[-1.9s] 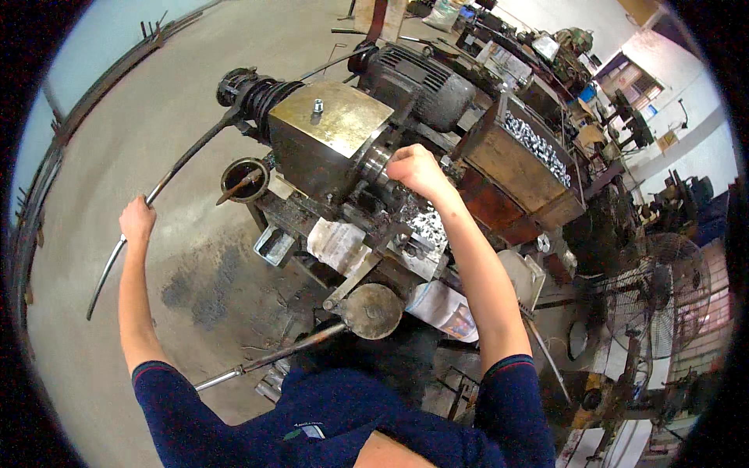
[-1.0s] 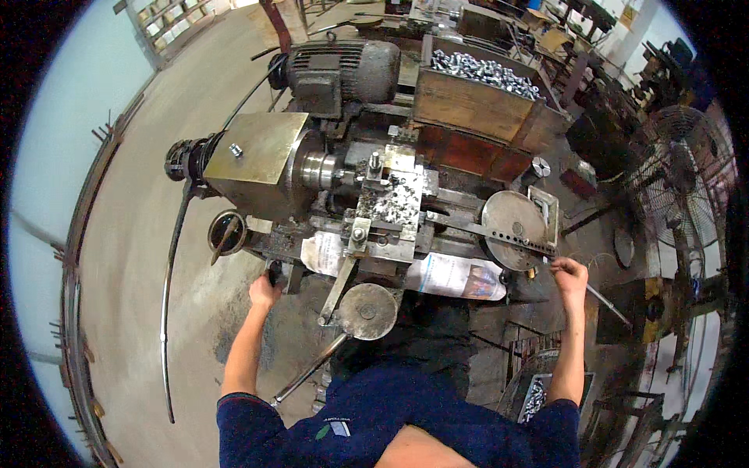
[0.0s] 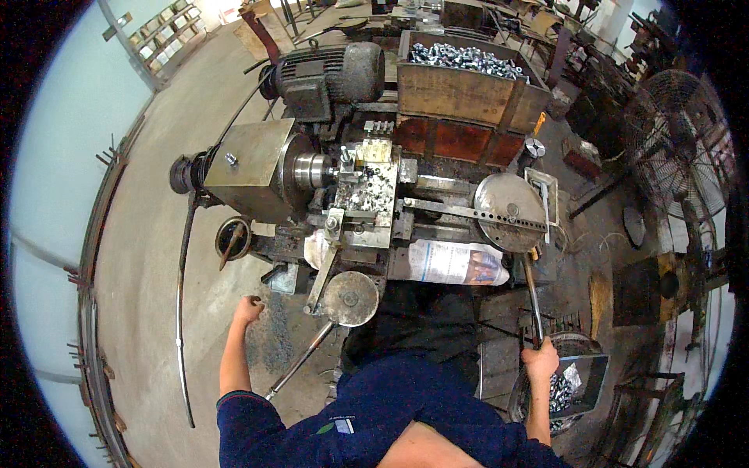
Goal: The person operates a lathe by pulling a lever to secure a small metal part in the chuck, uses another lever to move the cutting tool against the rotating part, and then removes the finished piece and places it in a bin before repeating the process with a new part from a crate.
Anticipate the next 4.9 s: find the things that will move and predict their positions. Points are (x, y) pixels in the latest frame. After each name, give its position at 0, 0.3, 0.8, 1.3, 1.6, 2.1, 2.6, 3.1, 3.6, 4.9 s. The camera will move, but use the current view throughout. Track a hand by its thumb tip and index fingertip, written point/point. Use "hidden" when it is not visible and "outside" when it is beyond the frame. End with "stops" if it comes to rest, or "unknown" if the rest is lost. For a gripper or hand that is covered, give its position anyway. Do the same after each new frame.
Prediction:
long curved chuck lever: (181, 287) (181, 287) (181, 287) (181, 287) (181, 287) (197, 307) stops
steel feed lever on disc: (535, 307) (534, 305) (596, 271) stops
short black switch lever: (264, 280) (263, 279) (280, 270) (268, 276) stops
small shiny metal part: (332, 171) (332, 171) (332, 171) (332, 171) (323, 172) (332, 168) (363, 244) (372, 258) (372, 260) (377, 265)
left hand: (263, 306)/(259, 300) (262, 287)/(256, 280) (288, 278)/(278, 285) (260, 276)/(253, 269) (167, 284)/(164, 285) (216, 312)/(202, 316) (342, 243)/(337, 218) (351, 251)/(366, 242) (348, 251)/(366, 243) (358, 247)/(377, 246)
right hand: (531, 351)/(542, 347) (534, 347)/(543, 342) (596, 276)/(603, 267) (515, 219)/(517, 192) (331, 195)/(326, 180) (332, 186)/(328, 171) (362, 285)/(351, 259) (373, 292)/(359, 268) (379, 297)/(360, 276) (379, 300)/(363, 282)

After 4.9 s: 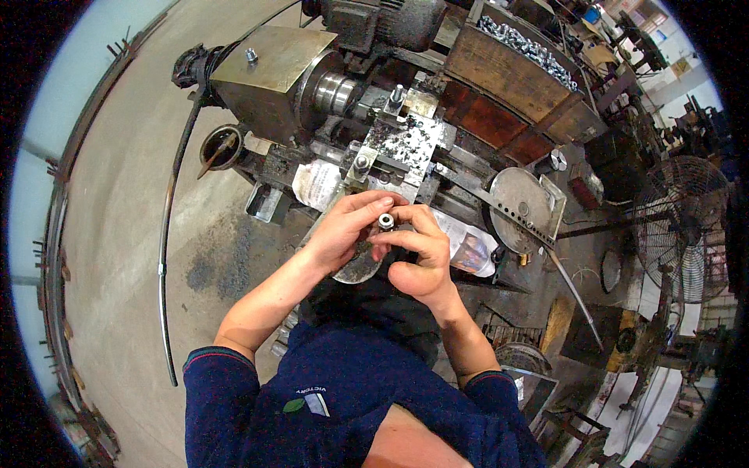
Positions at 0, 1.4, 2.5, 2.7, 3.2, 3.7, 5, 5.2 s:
long curved chuck lever: (165, 222) (165, 222) (165, 222) (165, 222) (165, 222) (165, 222) (171, 214) (172, 206)
small shiny metal part: (385, 221) (447, 185) hidden hidden hidden hidden hidden hidden
small shiny metal part: hidden hidden hidden hidden (514, 391) (477, 246) (363, 103) (362, 101)
left hand: (385, 199)/(404, 204) (319, 204)/(326, 191) (190, 186)/(189, 183) (198, 181)/(194, 174) (187, 181)/(182, 168) (399, 176)/(402, 177) (182, 222)/(171, 213) (175, 213)/(166, 209)
right hand: (394, 266)/(381, 241) (462, 223)/(457, 196) (548, 372)/(554, 367) (524, 391)/(524, 392) (519, 390)/(521, 394) (487, 295)/(486, 259) (358, 118)/(365, 111) (358, 111)/(367, 106)

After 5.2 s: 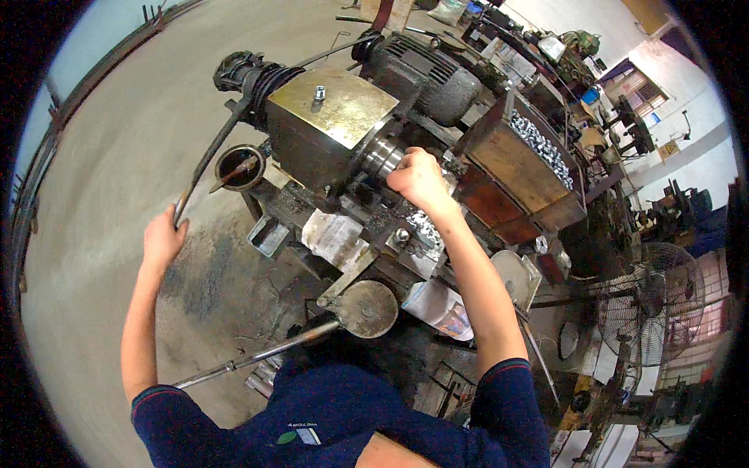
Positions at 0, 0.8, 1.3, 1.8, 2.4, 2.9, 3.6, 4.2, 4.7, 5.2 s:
long curved chuck lever: (179, 213) (155, 193) (155, 193) (155, 193) (155, 193) (155, 193) (160, 182) (181, 203) (182, 205) (199, 173)
steel feed lever on disc: (541, 360) (541, 360) (539, 367) (486, 368) (499, 371) (542, 360) (546, 366) stops
small shiny metal part: (398, 167) (396, 170) (396, 170) (396, 170) (396, 170) (396, 170) (396, 170) (401, 170) (577, 174) hidden
left hand: (177, 221)/(169, 213) (256, 242)/(251, 230) (237, 233)/(238, 220) (222, 264)/(221, 255) (235, 233)/(230, 218) (263, 237)/(251, 234) (190, 170)/(191, 157) (186, 227)/(172, 220) (191, 215)/(189, 210) (186, 207)/(193, 201)
right hand: (396, 178)/(402, 175) (508, 283)/(513, 264) (531, 369)/(539, 365) (466, 404)/(476, 403) (495, 395)/(500, 396) (537, 358)/(544, 356) (431, 228)/(437, 200) (398, 195)/(404, 185) (569, 187)/(577, 173) (544, 391)/(544, 385)

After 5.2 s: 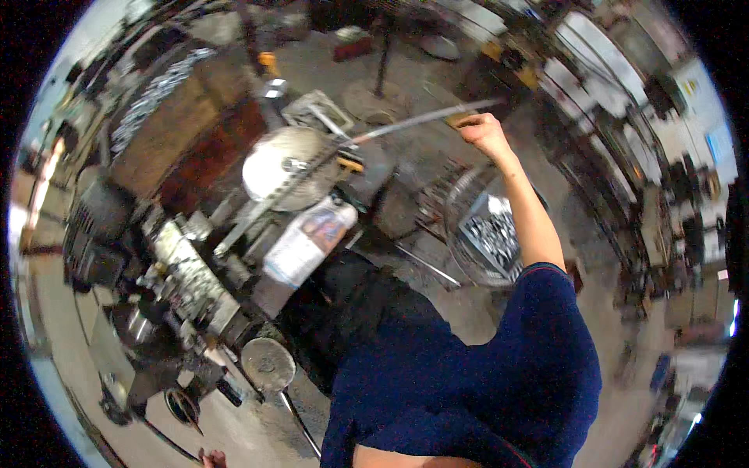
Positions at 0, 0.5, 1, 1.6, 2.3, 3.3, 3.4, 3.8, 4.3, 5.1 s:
long curved chuck lever: (181, 448) (177, 441) (181, 445) (182, 448) (185, 449) outside outside outside outside outside
small shiny metal part: hidden hidden hidden hidden (494, 214) (228, 324) (217, 330) (151, 301) (154, 293) (153, 300)
left hand: (205, 462)/(202, 453) (202, 452)/(200, 443) (201, 448)/(201, 440) (200, 446)/(200, 440) (201, 446)/(200, 442) (226, 328)/(237, 331) (219, 335)/(224, 331) (188, 417)/(171, 403) (237, 463)/(231, 467) outside
right hand: (464, 134)/(458, 128) (496, 225)/(503, 222) (494, 225)/(500, 219) (493, 221)/(498, 217) (494, 216)/(498, 214) (269, 346)/(239, 340) (256, 347)/(230, 341) (180, 310)/(170, 301) (172, 303)/(167, 292) (156, 304)/(146, 297)

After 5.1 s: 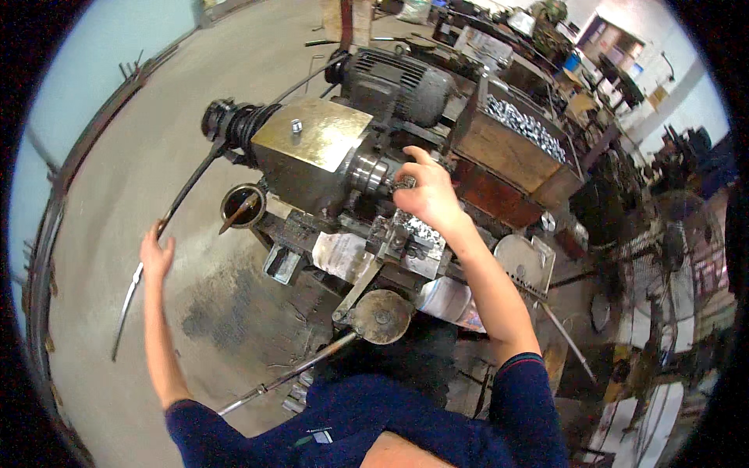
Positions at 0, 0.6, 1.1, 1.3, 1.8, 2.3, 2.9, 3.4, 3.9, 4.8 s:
long curved chuck lever: (158, 232) (171, 244) (171, 244) (171, 244) (171, 244) (171, 244) (171, 244) (195, 251) (193, 251) hidden
steel feed lever on disc: (569, 340) (575, 348) (526, 355) (511, 361) (515, 356) (563, 339) (568, 350) stops
short black switch lever: (275, 262) (260, 252) (257, 260) (257, 260) (258, 261) (269, 257) (276, 263) stops
small shiny metal part: (394, 179) (394, 179) (394, 179) (394, 179) (394, 179) (394, 179) (394, 179) (379, 178) (531, 135) hidden
left hand: (163, 239)/(160, 228) (259, 262)/(258, 255) (236, 301)/(233, 293) (239, 300)/(241, 291) (262, 268)/(258, 251) (271, 268)/(261, 261) (222, 239)/(222, 226) (202, 269)/(184, 272) (206, 256)/(206, 252) unknown
right hand: (404, 195)/(403, 180) (550, 320)/(556, 306) (526, 385)/(535, 379) (502, 396)/(512, 393) (515, 386)/(520, 385) (562, 342)/(569, 338) (512, 291)/(520, 262) (382, 208)/(381, 198) (515, 165)/(525, 144) (516, 429)/(517, 434)

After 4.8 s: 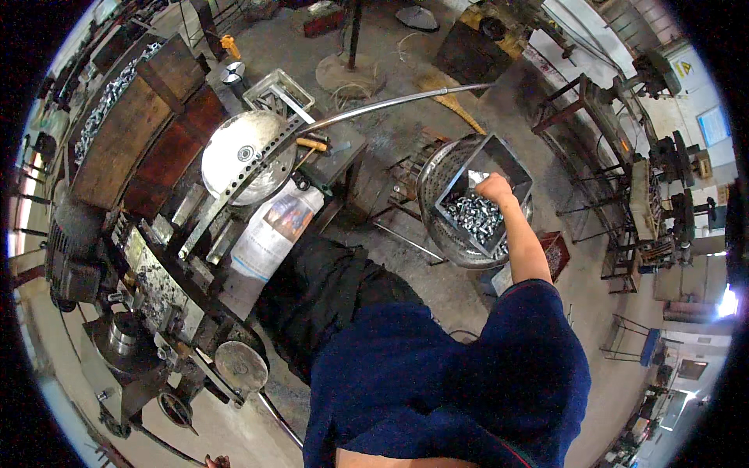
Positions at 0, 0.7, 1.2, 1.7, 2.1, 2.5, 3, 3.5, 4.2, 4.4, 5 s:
long curved chuck lever: hidden hidden (208, 466) outside outside outside outside outside stops
steel feed lever on disc: (404, 98) (404, 98) (404, 98) (404, 98) (404, 98) (404, 98) (404, 98) (402, 103) (379, 174) (379, 175) (401, 88)
small shiny metal part: hidden (472, 174) (456, 135) (125, 323) (128, 309) stops
right hand: (483, 185)/(489, 184) (475, 179)/(483, 181) (455, 144)/(450, 138) (153, 323)/(140, 313) (150, 320)/(142, 306) (140, 325)/(137, 315) (145, 318)/(130, 314) (362, 111)/(352, 97) (427, 214)/(433, 200) (425, 215)/(430, 202) (405, 92)/(410, 81)

